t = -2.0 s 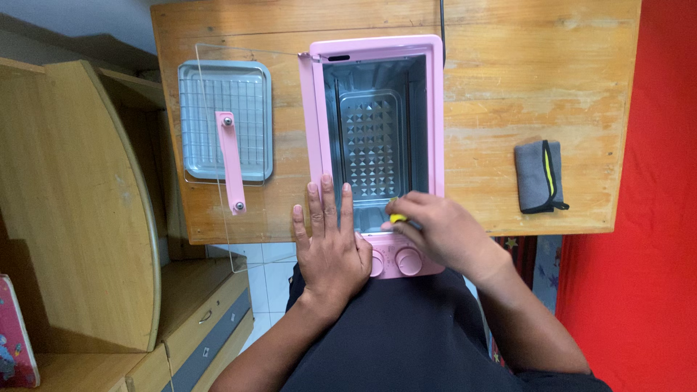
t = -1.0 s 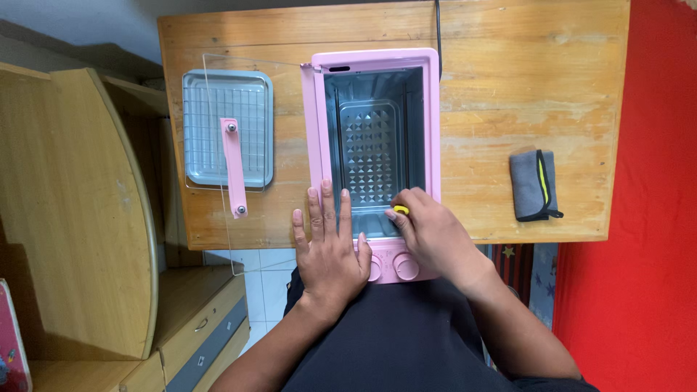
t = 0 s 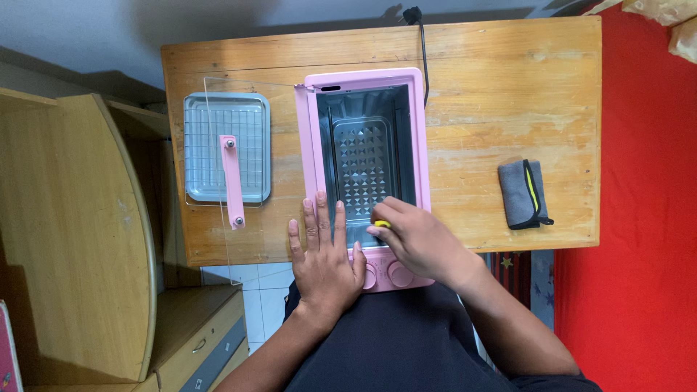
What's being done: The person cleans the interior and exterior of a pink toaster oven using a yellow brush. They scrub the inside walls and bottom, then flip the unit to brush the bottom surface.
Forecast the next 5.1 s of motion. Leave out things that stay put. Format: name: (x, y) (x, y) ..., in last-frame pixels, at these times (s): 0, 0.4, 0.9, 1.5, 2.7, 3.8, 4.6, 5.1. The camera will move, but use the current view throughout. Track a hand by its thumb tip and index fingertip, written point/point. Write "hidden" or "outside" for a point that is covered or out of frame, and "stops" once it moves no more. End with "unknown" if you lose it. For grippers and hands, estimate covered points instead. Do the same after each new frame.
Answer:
yellow cleaning brush: (381, 224) (394, 226) (398, 221) (392, 220) (385, 229) (398, 229) (389, 231) (398, 223)
right hand: (371, 230)/(378, 223) (380, 231)/(389, 226) (385, 224)/(393, 221) (385, 215)/(391, 213) (379, 237)/(380, 228) (398, 237)/(394, 225) (391, 242)/(385, 227) (394, 227)/(392, 219)

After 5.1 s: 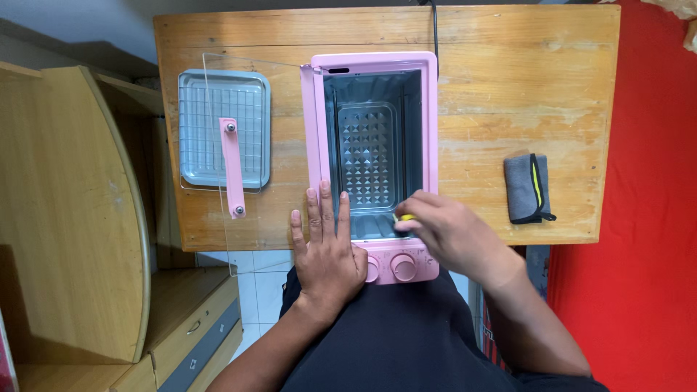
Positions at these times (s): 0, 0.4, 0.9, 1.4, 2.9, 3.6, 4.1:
yellow cleaning brush: (405, 219) (386, 225) (400, 226) (397, 218) hidden (395, 208) (394, 205)
right hand: (401, 223)/(399, 214) (387, 235)/(383, 220) (395, 236)/(393, 220) (396, 228)/(394, 214) (377, 196)/(384, 195) (412, 224)/(406, 211) (388, 217)/(392, 206)

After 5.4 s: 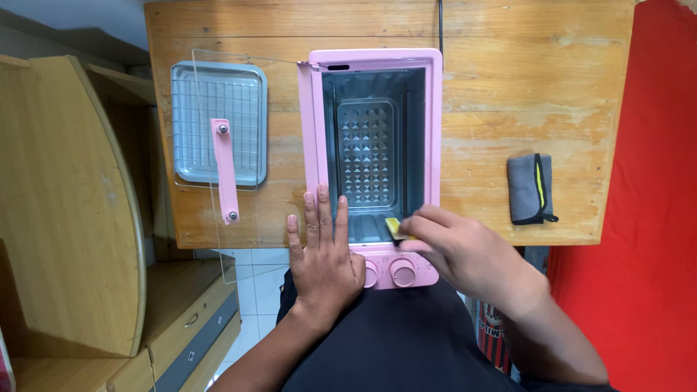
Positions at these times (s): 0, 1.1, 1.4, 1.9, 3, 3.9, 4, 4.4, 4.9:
yellow cleaning brush: (401, 232) (368, 218) (369, 218) (372, 218) hidden hidden (371, 230) (359, 237) (362, 229)
left hand: (350, 248)/(337, 196) (350, 251)/(332, 200) (350, 251)/(332, 200) (350, 250)/(330, 199) (352, 252)/(335, 201) (352, 252)/(334, 203) (352, 251)/(334, 203) (357, 248)/(331, 203) (365, 264)/(332, 212)
right hand: (405, 248)/(404, 231) (363, 221)/(366, 213) (358, 221)/(363, 216) (377, 224)/(374, 214) (356, 219)/(365, 214) (373, 232)/(374, 223) (376, 238)/(376, 228) (357, 254)/(358, 236) (359, 238)/(359, 225)

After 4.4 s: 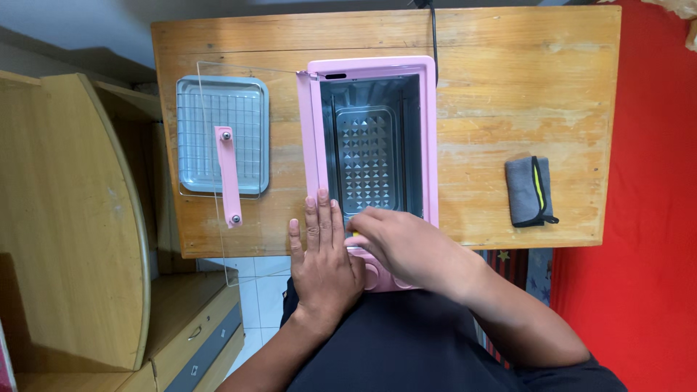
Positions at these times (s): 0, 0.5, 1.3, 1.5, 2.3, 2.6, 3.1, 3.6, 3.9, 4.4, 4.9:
yellow cleaning brush: (356, 233) (359, 225) (356, 219) (352, 219) (357, 214) (356, 214) (348, 211) stops
left hand: (355, 247)/(330, 202) (364, 262)/(330, 212) (363, 257)/(329, 212) stops
right hand: (355, 250)/(355, 233) (356, 234)/(356, 222) (365, 238)/(364, 226) (351, 226)/(352, 217) (363, 233)/(365, 221) (367, 227)/(364, 214) (352, 216)/(350, 205) (352, 223)/(353, 213) (344, 221)/(345, 212) (351, 218)/(350, 207) (345, 214)/(345, 208)

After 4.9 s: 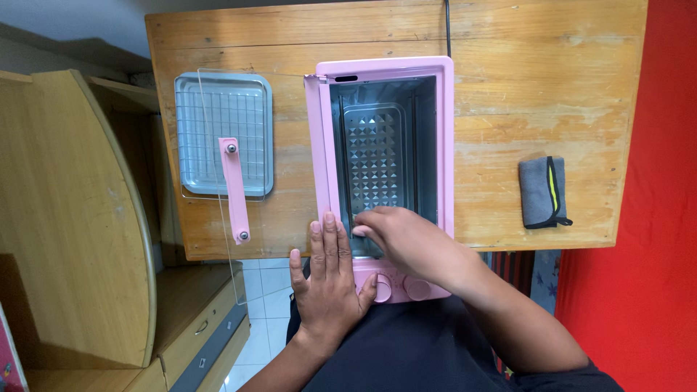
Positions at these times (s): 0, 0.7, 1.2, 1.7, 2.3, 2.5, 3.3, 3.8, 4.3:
yellow cleaning brush: (359, 227) (359, 220) (360, 221) (372, 234) (390, 231) (387, 236) (410, 233) (410, 234) (375, 233)
right hand: (354, 231)/(354, 223) (363, 228)/(359, 216) (361, 233)/(364, 226) (364, 244)/(365, 229) (389, 237)/(387, 229) (383, 245)/(380, 233) (416, 234)/(414, 222) (416, 241)/(416, 227) (377, 250)/(372, 232)

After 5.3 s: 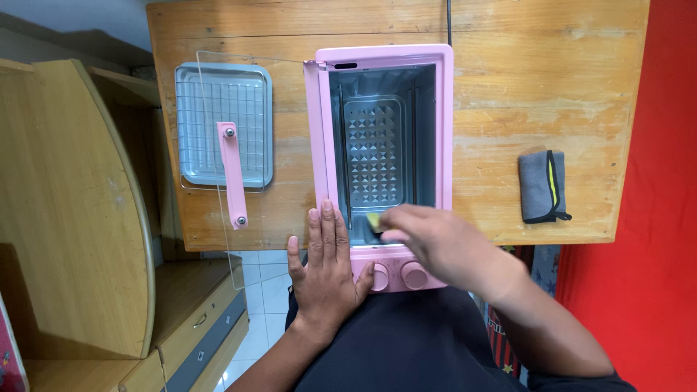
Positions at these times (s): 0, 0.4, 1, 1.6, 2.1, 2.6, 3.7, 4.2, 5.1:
yellow cleaning brush: (377, 223) (387, 226) (411, 222) (390, 223) (373, 217) hidden hidden hidden (410, 242)
right hand: (387, 237)/(385, 222) (384, 234)/(382, 220) (415, 222)/(411, 211) (403, 228)/(396, 214) (382, 234)/(376, 218) (360, 219)/(365, 213) (378, 211)/(385, 211) (377, 220)/(385, 215) (414, 254)/(410, 239)

